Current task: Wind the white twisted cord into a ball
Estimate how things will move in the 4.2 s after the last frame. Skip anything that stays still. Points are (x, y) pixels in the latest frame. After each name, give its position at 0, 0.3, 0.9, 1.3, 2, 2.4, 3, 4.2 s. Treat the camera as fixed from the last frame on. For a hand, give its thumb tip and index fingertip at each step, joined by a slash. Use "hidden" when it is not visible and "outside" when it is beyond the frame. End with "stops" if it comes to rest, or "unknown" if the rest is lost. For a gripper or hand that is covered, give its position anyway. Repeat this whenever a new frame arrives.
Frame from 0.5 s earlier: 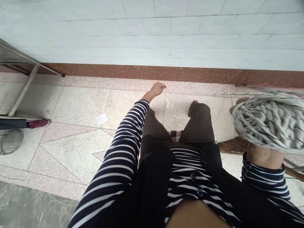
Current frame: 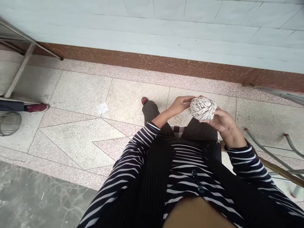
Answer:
ball of white twisted cord: (203, 109) (199, 112) (207, 114) (213, 104) (204, 90) (197, 100) (189, 113) (191, 117)
left hand: (197, 104)/(200, 99) (196, 103)/(198, 104) (184, 100)/(186, 104) (182, 107)/(186, 110) (181, 105)/(182, 109) (186, 111)/(183, 117) (184, 109)/(183, 114) (186, 109)/(188, 111)
right hand: (206, 112)/(200, 94) (204, 116)/(196, 97) (210, 118)/(202, 97) (215, 108)/(210, 91) (199, 98)/(206, 80) (194, 107)/(196, 94) (186, 118)/(185, 108) (197, 123)/(193, 106)

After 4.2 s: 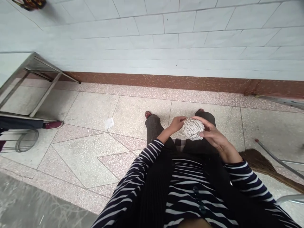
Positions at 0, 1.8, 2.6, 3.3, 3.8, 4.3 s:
ball of white twisted cord: (192, 129) (260, 103) (212, 118) (212, 116) (212, 115) (206, 125)
left hand: (187, 121)/(190, 123) (168, 111)/(171, 108) (177, 101)/(178, 103) (173, 66)/(176, 71) (197, 114)/(200, 107) (187, 94)/(187, 100)
right hand: (196, 135)/(192, 118) (261, 114)/(253, 83) (224, 123)/(206, 102) unknown

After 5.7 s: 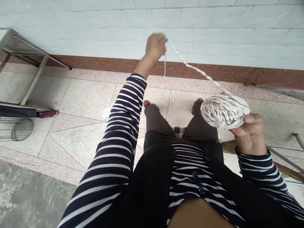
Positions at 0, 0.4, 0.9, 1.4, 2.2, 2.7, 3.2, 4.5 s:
ball of white twisted cord: (225, 111) (245, 106) (243, 103) (214, 106) (207, 107) (203, 110) (210, 105) (214, 106)
left hand: (168, 22)/(171, 35) (175, 58)/(181, 68) (191, 1)/(197, 16) (182, 94)/(186, 92) (179, 89)/(179, 97) (190, 102)/(189, 106) (180, 101)/(181, 103) (175, 92)/(173, 102)
right hand: (237, 116)/(229, 88) (266, 110)/(248, 80) (258, 106)/(249, 75) (220, 107)/(210, 91) (213, 108)/(204, 97) (210, 114)/(203, 99) (217, 108)/(209, 93) (219, 105)/(212, 96)

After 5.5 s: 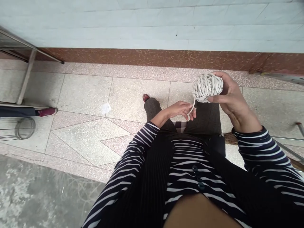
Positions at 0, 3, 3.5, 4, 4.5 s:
ball of white twisted cord: (208, 87) outside (257, 75) (210, 88) (209, 88)
left hand: (196, 104)/(193, 114) outside (168, 75)/(170, 75) (200, 87)/(200, 89) (186, 90)/(188, 93)
right hand: (205, 101)/(212, 76) outside (260, 82)/(279, 35) (215, 91)/(210, 76) (219, 90)/(210, 77)

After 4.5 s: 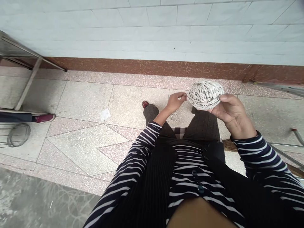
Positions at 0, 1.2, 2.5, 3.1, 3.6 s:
ball of white twisted cord: (205, 96) (188, 112) (260, 82) (274, 84) (267, 84)
left hand: (184, 97)/(187, 100) (184, 102)/(183, 109) (176, 86)/(173, 91) (181, 28)/(189, 30) (168, 9)/(174, 15)
right hand: (215, 97)/(206, 86) (187, 114)/(185, 107) (276, 97)/(245, 69) (275, 99)/outside (269, 95)/(294, 64)

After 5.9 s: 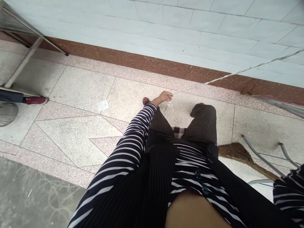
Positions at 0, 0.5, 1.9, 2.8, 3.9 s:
ball of white twisted cord: hidden (259, 74) hidden (224, 87) (191, 106)
left hand: (171, 98)/(172, 99) (185, 84)/(188, 84) (183, 107)/(184, 110) (199, 93)/(197, 98) (186, 102)/(183, 108)

